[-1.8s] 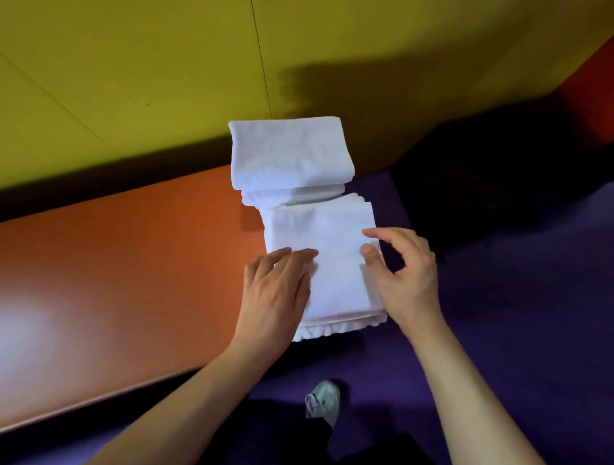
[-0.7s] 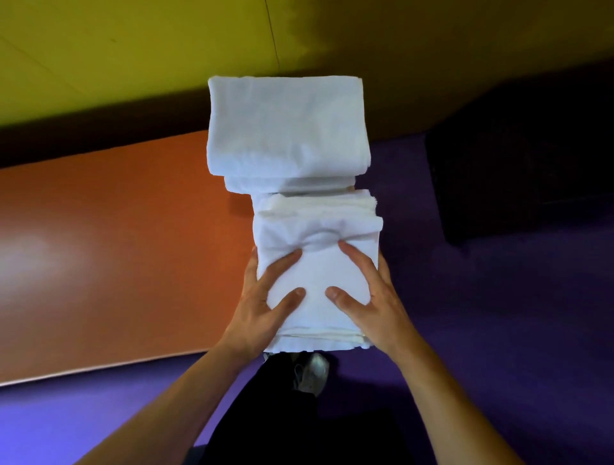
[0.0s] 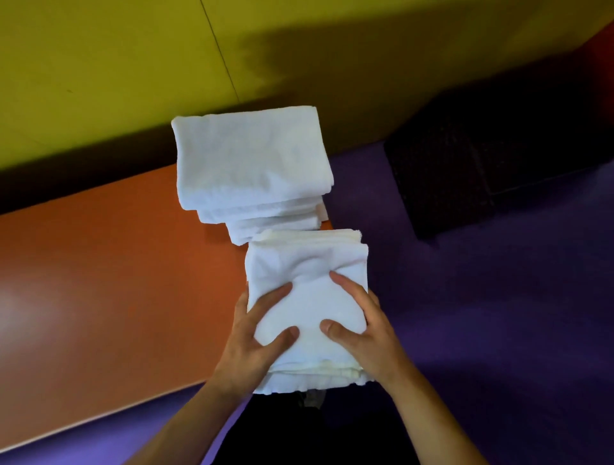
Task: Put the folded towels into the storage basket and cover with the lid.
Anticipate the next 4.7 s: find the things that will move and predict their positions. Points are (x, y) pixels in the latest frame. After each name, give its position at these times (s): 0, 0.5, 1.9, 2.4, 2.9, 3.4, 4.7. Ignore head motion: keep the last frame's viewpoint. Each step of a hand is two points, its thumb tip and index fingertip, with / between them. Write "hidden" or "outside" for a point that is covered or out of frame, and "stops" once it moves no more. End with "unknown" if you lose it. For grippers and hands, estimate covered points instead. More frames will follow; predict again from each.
stack of folded white towels: (307, 309) (461, 268) (532, 148) (507, 151) (515, 149) stops
left hand: (299, 330)/(289, 287) (486, 290)/(467, 237) (549, 143)/(543, 128) (530, 149)/(520, 135) (564, 125)/(555, 109) outside/(600, 56) (228, 166)/(197, 142)
right hand: (322, 324)/(334, 278) (516, 285)/(523, 230) (565, 135)/(565, 117) (533, 143)/(532, 125) (568, 117)/(565, 96) outside (272, 119)/(256, 101)

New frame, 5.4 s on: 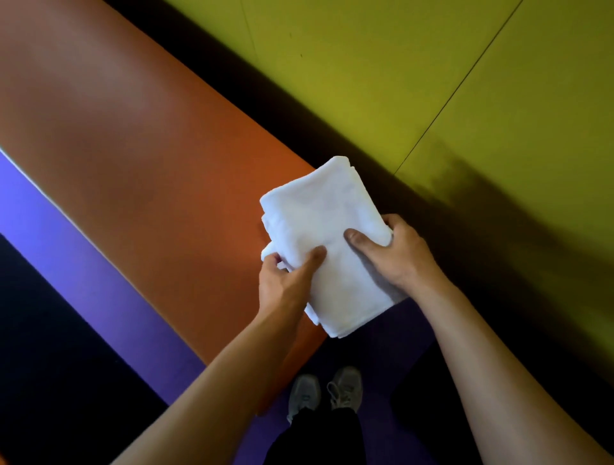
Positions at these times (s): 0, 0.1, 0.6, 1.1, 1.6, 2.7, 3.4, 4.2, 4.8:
stack of folded white towels: (331, 244) (330, 249) (305, 277) (347, 249) (352, 248) (419, 326) outside (519, 415) (518, 409)
left hand: (325, 246)/(300, 249) (316, 248)/(292, 250) (300, 268)/(296, 227) (344, 224)/(337, 198) (327, 244)/(346, 227) (414, 351)/(426, 313) outside (524, 438)/(531, 412) (539, 457)/(557, 438)
right hand: (347, 234)/(369, 227) (344, 237)/(362, 239) (352, 275)/(367, 242) (373, 264)/(428, 257) (338, 273)/(368, 255) (432, 371)/(464, 342) outside (531, 441)/(544, 424) (532, 442)/(534, 422)

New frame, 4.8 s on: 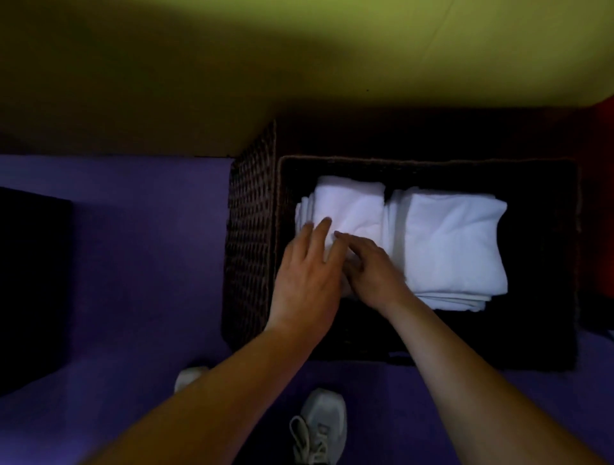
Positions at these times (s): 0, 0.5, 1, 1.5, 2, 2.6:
dark brown woven basket lid: (250, 235) (261, 226) (283, 210) (305, 240) (377, 246) (397, 240)
left hand: (335, 272)/(340, 228) (290, 267)/(261, 227) (281, 286)/(268, 239) (335, 372)/(353, 313) (299, 339)/(249, 289) (306, 308)/(271, 260)
right hand: (344, 257)/(337, 230) (315, 270)/(310, 236) (336, 236)/(324, 228) (456, 186)/(459, 161) (580, 327)/(579, 315) (602, 352)/(606, 338)

